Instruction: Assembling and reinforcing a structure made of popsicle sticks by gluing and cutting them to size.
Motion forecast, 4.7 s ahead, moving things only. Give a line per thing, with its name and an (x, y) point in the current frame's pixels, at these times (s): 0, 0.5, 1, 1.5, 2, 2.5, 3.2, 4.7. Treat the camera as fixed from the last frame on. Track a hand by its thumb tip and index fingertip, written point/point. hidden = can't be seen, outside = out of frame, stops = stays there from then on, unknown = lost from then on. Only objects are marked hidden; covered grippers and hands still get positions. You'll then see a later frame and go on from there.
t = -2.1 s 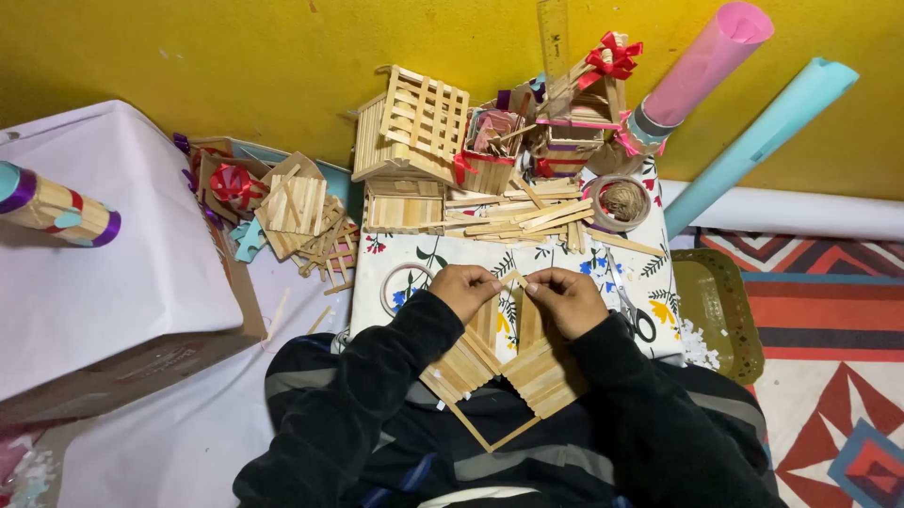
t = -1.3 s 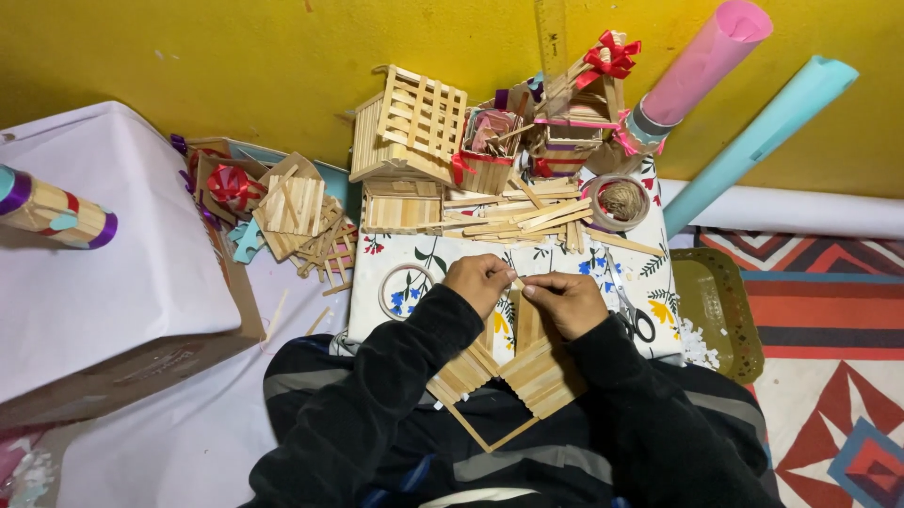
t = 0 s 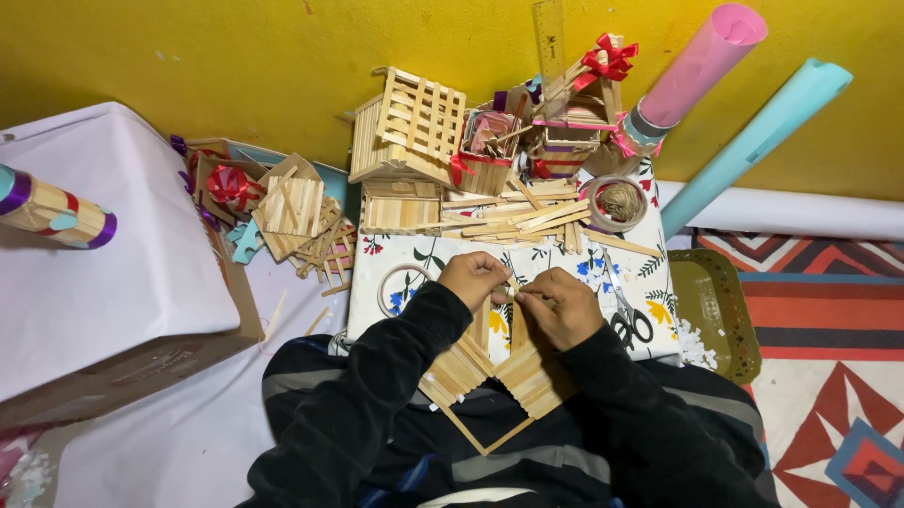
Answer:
square popsicle stick panel: (499, 367) (500, 372) (502, 380) (499, 375) (504, 370) (514, 347) (521, 341) (523, 339)
left hand: (507, 275)/(505, 276) (513, 281)/(508, 276) (512, 285)/(509, 280) (502, 281)/(497, 276) (509, 280)/(506, 279) (484, 249)/(481, 210) (455, 322)/(452, 318) (472, 389)/(465, 348)
right hand: (520, 297)/(523, 293) (538, 319)/(547, 318) (548, 341)/(559, 342) (600, 356)/(599, 360) (601, 313)/(595, 299) (589, 310)/(585, 302) (622, 313)/(620, 300) (608, 308)/(611, 291)

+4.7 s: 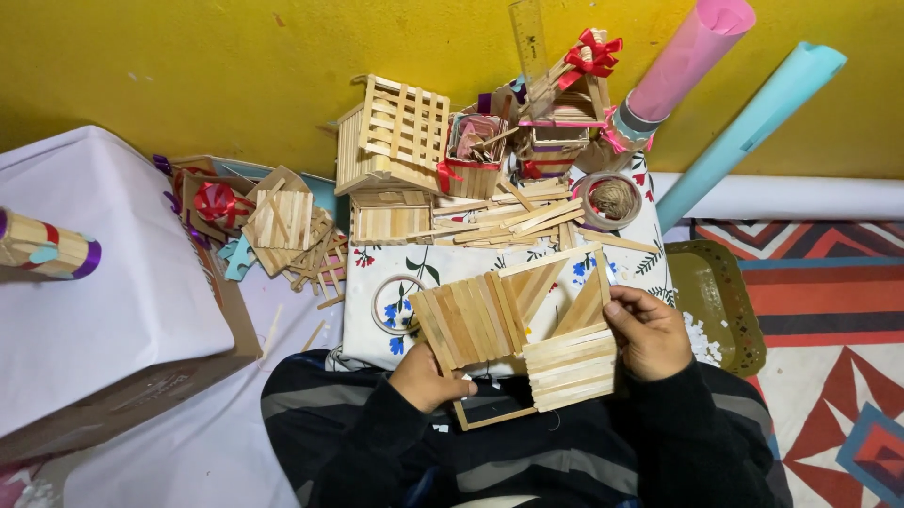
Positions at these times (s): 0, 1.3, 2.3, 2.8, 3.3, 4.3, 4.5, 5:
square popsicle stick panel: (520, 340) (511, 346) (504, 356) (494, 353) (536, 369) (498, 374) (493, 356) (475, 346)
left hand: (471, 393)/(463, 351) (456, 363)/(458, 350) (454, 353)/(449, 343) (441, 349)/(432, 333) (580, 495)/(538, 365) (438, 330)/(441, 298) (393, 289)/(379, 254) (390, 387)/(388, 358)
right hand: (604, 305)/(607, 288) (595, 319)/(596, 295) (586, 321)/(594, 299) (588, 339)/(590, 301) (600, 396)/(605, 348) (590, 359)/(574, 344) (584, 361)/(573, 345) (547, 395)/(546, 381)

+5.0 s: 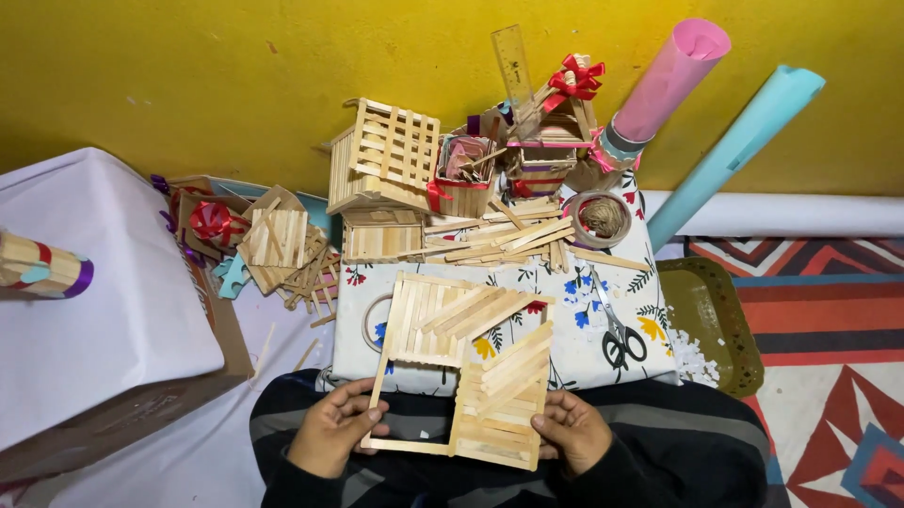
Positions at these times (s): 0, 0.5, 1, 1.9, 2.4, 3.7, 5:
square popsicle stick panel: (463, 370) (453, 393) (492, 394) (483, 400) (481, 390) stops
roll of tape: (390, 323) (390, 323) (384, 320) (371, 307) stops
left hand: (376, 414)/(375, 384) (375, 433)/(374, 429) (393, 365)/(391, 342) (373, 342)/(392, 334) (493, 376)/(475, 325) stops
right hand: (536, 420)/(535, 405) (537, 422)/(530, 404) (579, 406)/(574, 389) (573, 399)/(564, 383) (571, 380)/(561, 363) (501, 332)/(522, 283) (490, 321)/(483, 288)

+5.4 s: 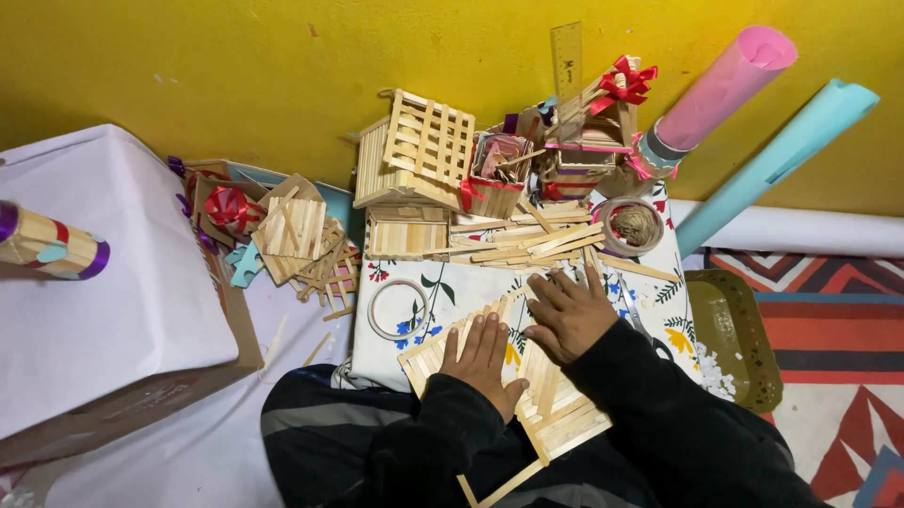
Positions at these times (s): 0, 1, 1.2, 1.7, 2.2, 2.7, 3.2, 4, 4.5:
left hand: (521, 379)/(499, 324) (522, 377)/(498, 322) (522, 377)/(498, 322) (530, 384)/(503, 329) (511, 392)/(496, 348) (499, 410)/(496, 349) (480, 399)/(486, 363) (478, 405)/(486, 366) (475, 407)/(487, 368)
right hand: (526, 330)/(532, 302) (516, 328)/(522, 276) (520, 334)/(528, 284) (590, 328)/(584, 328) (579, 381)/(583, 365) (573, 395)/(574, 376) (576, 390)/(577, 373) (575, 387)/(578, 377) (576, 382)/(579, 380)

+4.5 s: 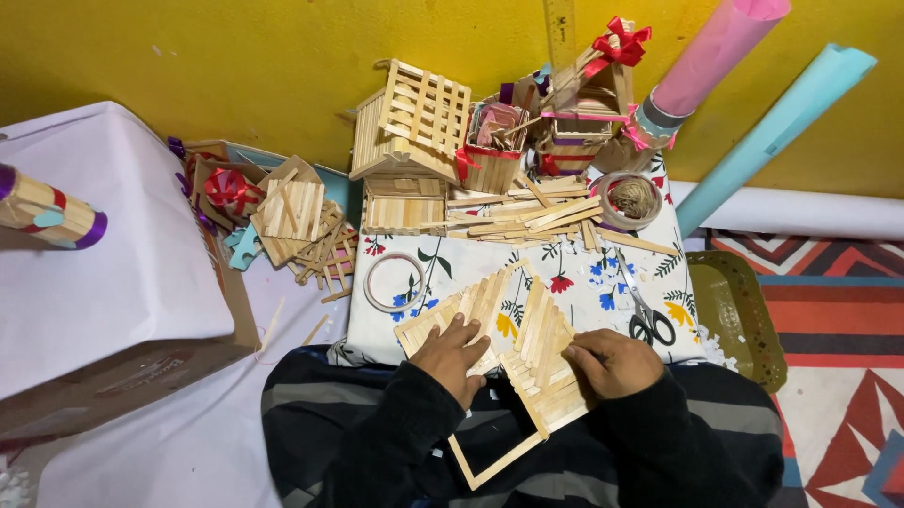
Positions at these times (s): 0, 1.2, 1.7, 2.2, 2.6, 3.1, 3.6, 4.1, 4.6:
pale popsicle stick: hidden hidden hidden hidden hidden hidden (558, 208) (599, 206) (577, 240)
tan popsicle stick: hidden hidden hidden hidden hidden hidden hidden (503, 186) (471, 178)
left hand: (470, 379)/(483, 339) (475, 363)/(476, 349) (509, 308)/(484, 320) (518, 207)/(530, 201) (542, 215)/(536, 203) (538, 213)/(536, 210) (521, 199)/(524, 200) (555, 210)/(538, 201) (508, 214)/(492, 203)
right hand: (574, 351)/(577, 351) (608, 340)/(601, 337) (655, 321)/(661, 324) (634, 331)/(636, 334) (626, 334)/(631, 332) (617, 337)/(619, 336) (610, 338)/(613, 337) (646, 293)/(640, 281) (612, 242)/(615, 247)

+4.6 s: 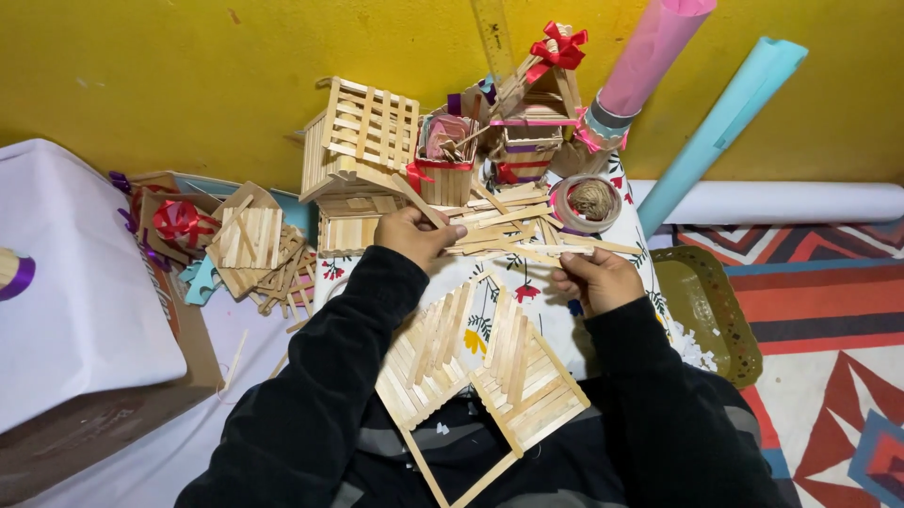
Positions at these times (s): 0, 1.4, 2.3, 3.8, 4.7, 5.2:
pale popsicle stick: (534, 255) (496, 290) (500, 281) stops
left hand: (460, 235)/(444, 225) (467, 297)/(466, 278) (472, 294)/(478, 270) (473, 295)/(477, 274) (477, 273)/(478, 269) (483, 272)/(484, 274)
right hand: (567, 255)/(571, 260) (532, 298)/(525, 288) (520, 287)/(517, 282) (527, 282)/(522, 278) stops

